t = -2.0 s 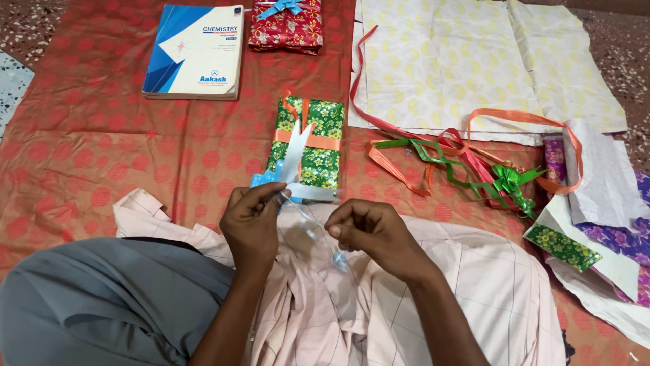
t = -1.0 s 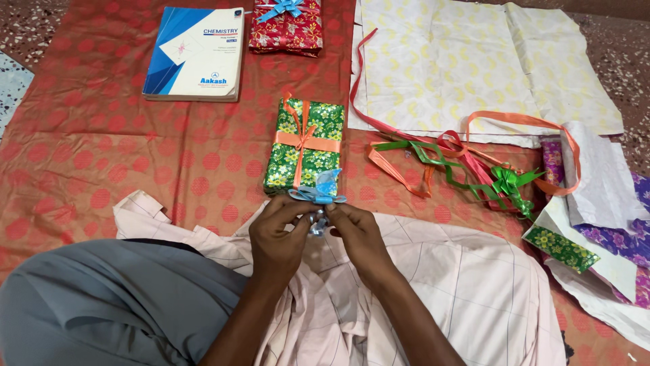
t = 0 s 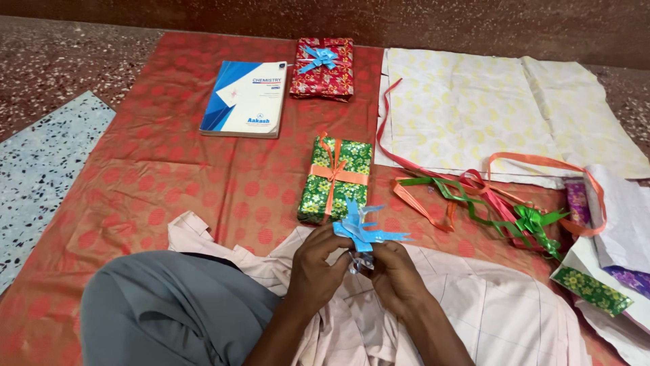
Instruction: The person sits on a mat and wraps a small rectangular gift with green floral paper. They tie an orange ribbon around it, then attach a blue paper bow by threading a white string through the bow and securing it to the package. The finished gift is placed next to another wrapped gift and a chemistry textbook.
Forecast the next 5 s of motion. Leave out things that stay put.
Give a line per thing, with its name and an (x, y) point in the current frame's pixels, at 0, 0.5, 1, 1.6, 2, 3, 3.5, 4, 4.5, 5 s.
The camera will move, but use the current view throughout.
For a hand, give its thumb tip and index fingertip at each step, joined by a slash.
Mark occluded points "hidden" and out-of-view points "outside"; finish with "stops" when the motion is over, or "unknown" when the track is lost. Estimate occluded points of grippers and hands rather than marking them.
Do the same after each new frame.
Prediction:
blue ribbon bow with white string: (356, 231) (369, 213) (351, 188) (356, 217) (359, 221) (358, 232) (354, 235) (358, 246) (358, 250) (358, 258)
left hand: (351, 256)/(351, 244) (351, 249)/(362, 233) (349, 215)/(354, 206) (346, 234)/(350, 225) (349, 239)/(351, 227) (343, 254)/(347, 244) (337, 257)/(338, 246) (339, 272)/(341, 251) (350, 278)/(364, 238) (349, 280)/(362, 240)
right hand: (371, 243)/(365, 242) (379, 220)/(370, 218) (356, 205)/(359, 204) (357, 232)/(361, 226) (360, 246)/(360, 231) (362, 265)/(356, 264) (358, 285)/(358, 277) (368, 280)/(381, 239) (365, 279)/(366, 274) (368, 290)/(370, 278)

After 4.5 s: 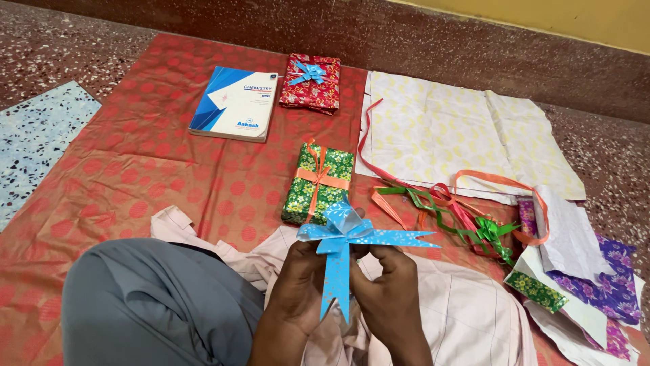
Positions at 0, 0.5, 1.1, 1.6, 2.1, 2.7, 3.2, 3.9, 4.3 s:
blue ribbon bow with white string: (341, 232) (341, 239) (341, 239) (339, 240) (350, 233) (371, 242) (377, 250) (325, 209) (343, 212)
left hand: (333, 254)/(347, 221) (332, 255)/(345, 223) (331, 254)/(343, 225) (317, 242)/(342, 218) (339, 241)/(336, 225) (359, 250)/(356, 241) (370, 258)/(366, 245) (310, 227)/(322, 217) (330, 230)/(348, 224)
right hand: (346, 259)/(346, 255) (348, 268)/(350, 258) (348, 276)/(349, 265) (348, 278)/(351, 272) (397, 259)/(409, 234) (387, 254)/(392, 241) (387, 256)/(389, 246) (357, 251)/(362, 230) (344, 246)/(352, 231)

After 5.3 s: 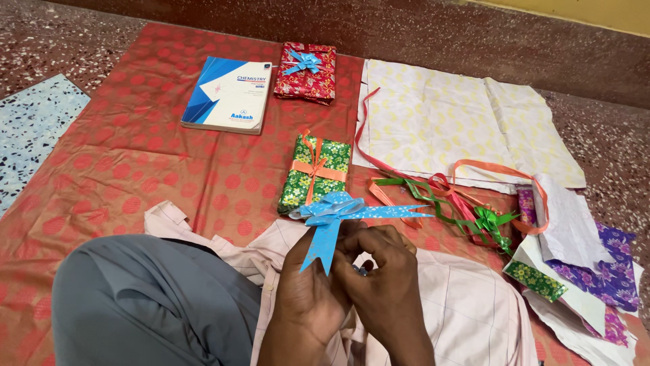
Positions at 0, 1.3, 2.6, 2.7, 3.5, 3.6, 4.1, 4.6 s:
blue ribbon bow with white string: (332, 210) (364, 236) (376, 229) (371, 221) (376, 212) (378, 214) (346, 221) (339, 216)
left hand: (319, 226)/(342, 220) (356, 245)/(356, 231) (356, 244)/(350, 228) (349, 237)/(343, 225) (361, 246)/(360, 225) (360, 244)/(359, 228) (331, 233)/(333, 225) (313, 222)/(316, 218)
right hand: (333, 255)/(345, 254) (388, 246)/(389, 231) (402, 235)/(404, 226) (419, 230)/(420, 221) (370, 234)/(369, 225) (375, 233)/(371, 225) (348, 237)/(349, 227) (341, 235)/(345, 229)

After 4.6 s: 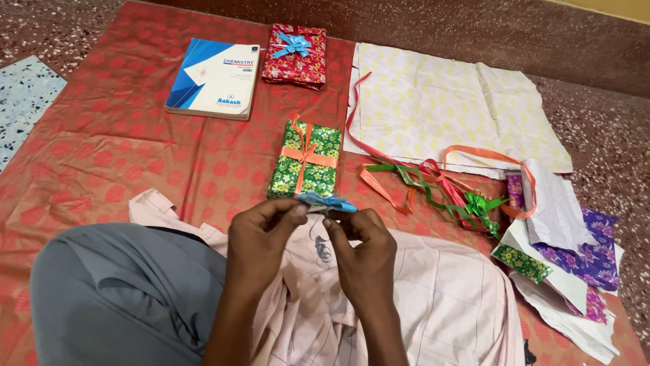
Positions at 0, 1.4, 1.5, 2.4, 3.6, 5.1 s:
blue ribbon bow with white string: (327, 203) (316, 144) (317, 138) (324, 135) (298, 138) (323, 164)
left hand: (301, 210)/(304, 206) (294, 143)/(297, 143) (293, 137)/(295, 134) (251, 124)/(252, 124) (226, 102)/(232, 103) (256, 118)/(241, 95)
right hand: (329, 223)/(334, 217) (335, 155)/(335, 147) (343, 150)/(343, 145) (392, 145)/(393, 140) (387, 175)/(383, 175) (322, 173)/(330, 160)

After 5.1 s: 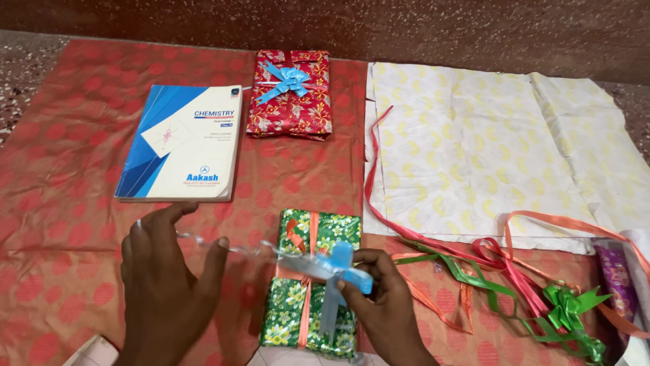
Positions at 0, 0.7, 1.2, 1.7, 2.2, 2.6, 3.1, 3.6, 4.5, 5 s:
blue ribbon bow with white string: (339, 270) (373, 263) (321, 278) (324, 307) (317, 279) (327, 263) (314, 256) (320, 249) (312, 268) (312, 268)
left hand: (231, 246)/(202, 214) (327, 331)/(343, 299) (312, 306)/(320, 286) (306, 327)/(321, 315) (276, 283)/(278, 290) (263, 258)/(265, 257) (252, 251)/(253, 251) (254, 244)/(255, 245) (248, 271)/(242, 272) (255, 264)/(250, 266)
right hand: (340, 286)/(350, 261) (370, 273)/(387, 254) (340, 309)/(347, 267) (349, 326)/(331, 308) (367, 284)/(371, 294) (373, 258)/(376, 269) (370, 249)/(375, 262) (377, 246)/(381, 259) (376, 260)/(380, 275) (375, 261)/(376, 273)

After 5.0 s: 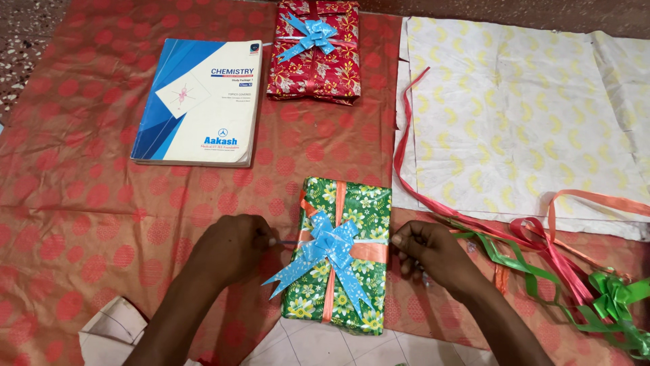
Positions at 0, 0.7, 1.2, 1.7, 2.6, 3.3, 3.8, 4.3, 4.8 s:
blue ribbon bow with white string: (330, 244) (336, 236) (340, 235) (338, 242) (337, 245) (332, 230) (333, 228) (332, 221) (332, 233)
left hand: (270, 238)/(266, 240) (264, 218)/(262, 220) (264, 236)/(262, 241) (279, 267)/(274, 278) (269, 271)/(270, 276) (283, 283)/(283, 288) (291, 277)/(297, 275) (293, 271)/(297, 269) (289, 277)/(295, 276)
right hand: (398, 238)/(398, 251) (418, 257)/(420, 264) (426, 231)/(423, 240) (397, 218)/(398, 230) (396, 221)/(395, 232) (388, 171)/(389, 175) (386, 183)/(385, 193) (394, 177)/(398, 186) (383, 181)/(389, 193)

